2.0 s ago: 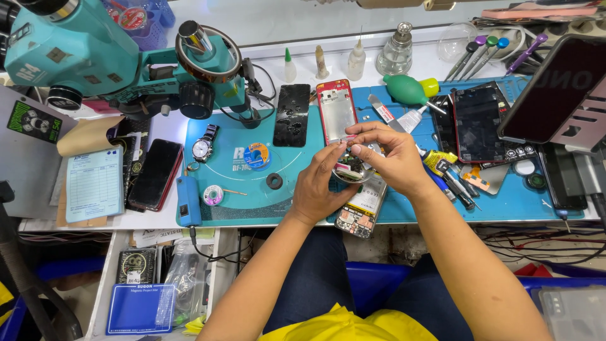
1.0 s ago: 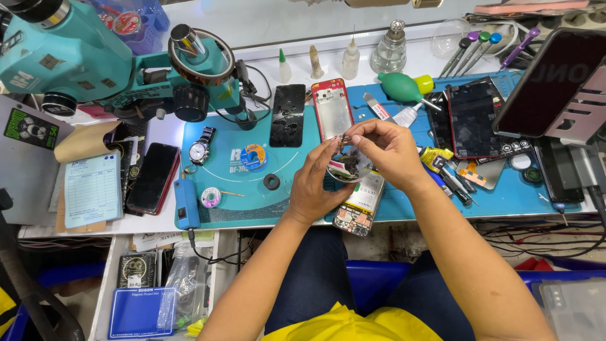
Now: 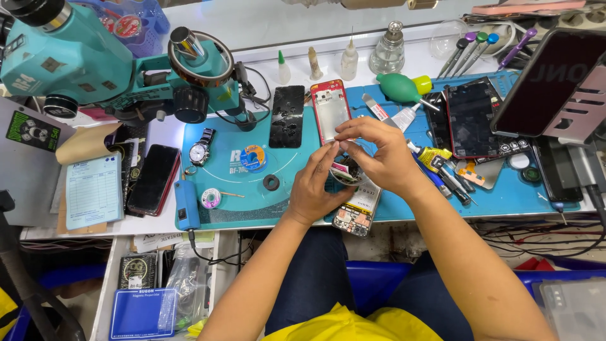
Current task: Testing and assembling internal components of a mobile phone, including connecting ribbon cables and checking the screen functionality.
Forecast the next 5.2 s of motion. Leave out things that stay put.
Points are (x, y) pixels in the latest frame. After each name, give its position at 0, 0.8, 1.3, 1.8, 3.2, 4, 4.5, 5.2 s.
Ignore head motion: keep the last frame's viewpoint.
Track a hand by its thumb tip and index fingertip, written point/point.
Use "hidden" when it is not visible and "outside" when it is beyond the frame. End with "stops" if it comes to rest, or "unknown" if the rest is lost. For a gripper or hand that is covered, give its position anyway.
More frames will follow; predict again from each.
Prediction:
clear plastic cup of small parts: (348, 166) (349, 167) (353, 170) (350, 160) (425, 40) (424, 48) stops
red phone housing frame: (331, 112) (331, 112) (331, 112) (331, 112) (330, 111) (329, 116) (315, 118) (310, 119)
left hand: (355, 181)/(337, 144) (357, 182)/(343, 147) (351, 178)/(336, 146) (352, 175)/(345, 153) (337, 150)/(342, 147) (320, 151)/(333, 145) (316, 152)/(321, 148) (319, 149)/(318, 147)
right hand: (343, 141)/(338, 139) (354, 133)/(346, 133) (373, 164)/(364, 157) (373, 168)/(361, 151) (442, 45)/(438, 52) (381, 116)/(383, 109) (371, 110)/(371, 110) (361, 102)/(362, 99)

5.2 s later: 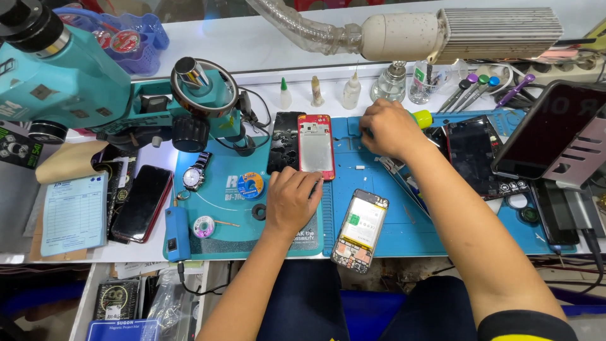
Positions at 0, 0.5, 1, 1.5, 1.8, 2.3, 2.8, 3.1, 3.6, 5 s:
green rubber air blower: (402, 121) (402, 121) (402, 121) (402, 121) (402, 121) (402, 121) (410, 105) (410, 99) (407, 112) (407, 112)
blue silicone hinged flap: hidden hidden hidden hidden hidden hidden (374, 124) (379, 115) hidden (375, 104)
right hand: (362, 132)/(363, 128) (348, 131)/(348, 131) (348, 130)/(346, 125) (342, 146)/(332, 130) (337, 141)/(330, 129) (382, 143)/(367, 126) (382, 129)/(382, 131) (386, 120)/(386, 123) (353, 123)/(353, 117) (344, 150)/(337, 134)

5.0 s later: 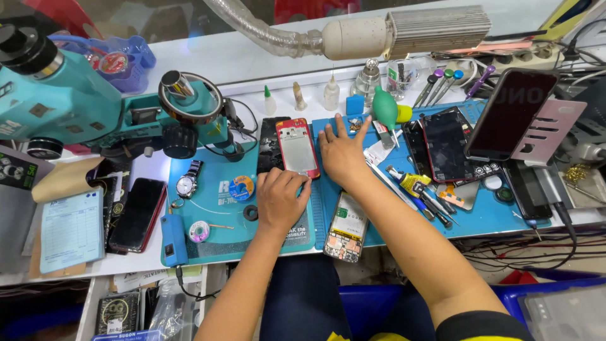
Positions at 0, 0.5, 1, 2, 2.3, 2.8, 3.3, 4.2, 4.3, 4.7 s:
green rubber air blower: (384, 108) (384, 108) (384, 108) (379, 103) (377, 102) hidden hidden (376, 98) (376, 97) (380, 110)
small spare flex cable: hidden hidden hidden hidden hidden hidden hidden hidden (359, 127) (348, 143)
right hand: (330, 147)/(321, 133) (316, 142)/(313, 133) (335, 140)/(336, 135) (367, 121)/(361, 113) (378, 119)/(380, 117) (367, 123)/(366, 121) (369, 119)/(371, 117) (370, 123)/(369, 121) (368, 131)/(366, 127) (363, 135)/(362, 135)

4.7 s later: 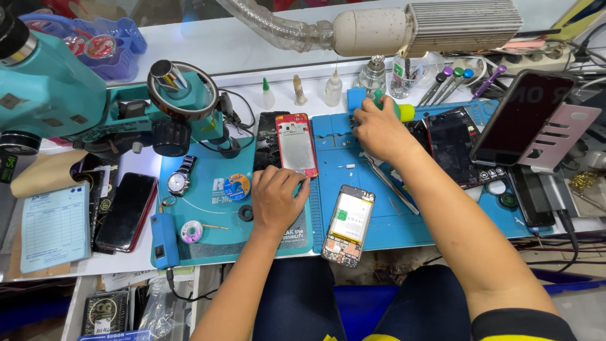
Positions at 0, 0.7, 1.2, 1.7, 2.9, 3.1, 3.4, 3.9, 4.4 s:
small spare flex cable: (348, 144) (322, 184) (319, 182) (342, 164) hidden hidden hidden hidden hidden
left hand: (305, 178)/(302, 179) (311, 183)/(314, 178) (304, 180)/(311, 180) (309, 182)/(308, 168) (324, 186)/(322, 183) (323, 185)/(321, 182) (309, 179)/(317, 177) (306, 178)/(314, 185) (306, 175)/(311, 183)
right hand: (364, 135)/(362, 134) (327, 186)/(327, 171) (324, 185)/(320, 180) (345, 162)/(344, 162) (366, 116)/(366, 113) (367, 112)/(370, 111) (346, 145)/(345, 150) (323, 177)/(320, 179) (319, 176)/(318, 178)

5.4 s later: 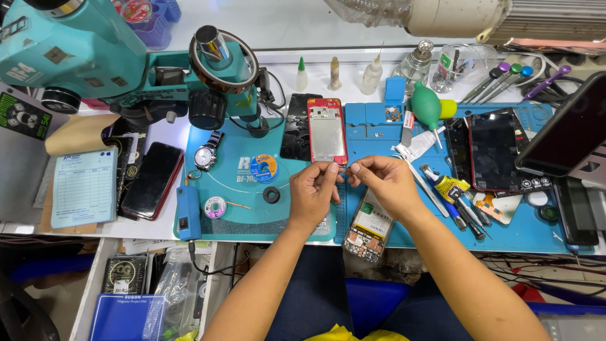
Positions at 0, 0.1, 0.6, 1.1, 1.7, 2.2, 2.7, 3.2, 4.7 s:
blue silicone hinged flap: (395, 90) (395, 90) (395, 90) (390, 94) (394, 112) stops
tiny dark ribbon cable: (342, 168) (342, 167) (344, 167) (350, 170) (351, 170) (349, 170) (348, 168) (379, 205) (395, 214)
left hand: (334, 164)/(343, 172) (335, 166)/(342, 171) (338, 170)/(340, 172) (339, 173)/(340, 177) (339, 172)/(341, 176) (338, 171)/(340, 176) (340, 170)/(342, 177) (374, 203)/(376, 207) (383, 208)/(385, 212)
right hand: (349, 165)/(346, 169) (350, 165)/(348, 168) (356, 164)/(352, 168) (406, 97)/(396, 77) (397, 133)/(389, 124) (396, 124)/(388, 110) (391, 147)/(386, 125) (386, 206)/(385, 199) (417, 216)/(409, 219)

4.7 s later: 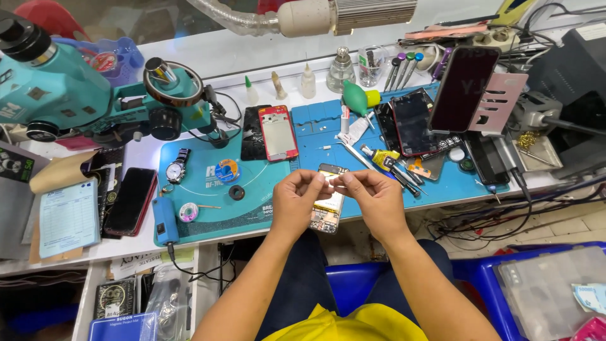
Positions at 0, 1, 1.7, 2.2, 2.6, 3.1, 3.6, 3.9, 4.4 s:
tiny dark ribbon cable: (330, 177) (303, 170) (301, 169) (307, 168) (323, 165) (356, 167) (365, 174) (369, 175) (370, 174)
thin metal blade: hidden hidden (366, 178) (363, 183) (364, 185) (378, 169) (372, 168) (374, 170) (381, 178)
left hand: (321, 175)/(325, 179) (293, 173)/(297, 178) (293, 174)/(296, 178) (299, 173)/(301, 174) (317, 169)/(320, 169) (349, 168)/(352, 171) (360, 177)/(361, 178) (364, 179)/(365, 178) (361, 170)/(366, 176)
right hand: (345, 173)/(341, 178) (364, 166)/(365, 165) (373, 186)/(376, 184) (370, 185)/(373, 186) (369, 188)/(371, 189) (383, 168)/(381, 168) (377, 162)/(377, 161) (381, 161)/(379, 160) (387, 174)/(385, 172)

